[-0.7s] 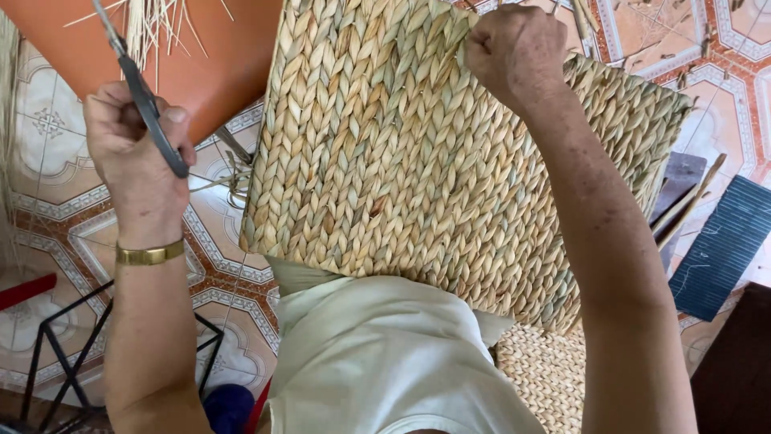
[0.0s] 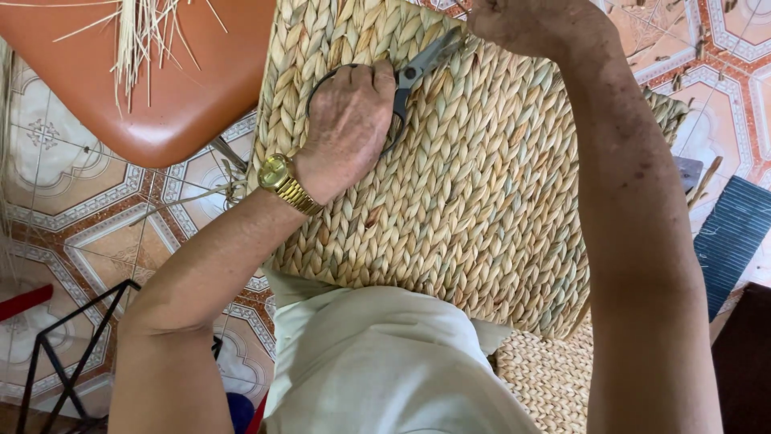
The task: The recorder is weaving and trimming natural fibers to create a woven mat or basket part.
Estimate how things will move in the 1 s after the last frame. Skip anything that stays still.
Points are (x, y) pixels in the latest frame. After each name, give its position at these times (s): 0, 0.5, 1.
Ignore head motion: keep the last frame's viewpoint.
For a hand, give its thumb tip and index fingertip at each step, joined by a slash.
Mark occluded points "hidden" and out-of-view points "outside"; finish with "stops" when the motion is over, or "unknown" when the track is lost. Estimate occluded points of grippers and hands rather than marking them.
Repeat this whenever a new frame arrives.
black-handled scissors: (406, 77) (404, 77) (446, 130)
large woven fiber panel: (446, 175) (440, 168) (433, 161)
left hand: (373, 91)/(372, 61) (383, 91)/(379, 75) (419, 150)/(424, 110)

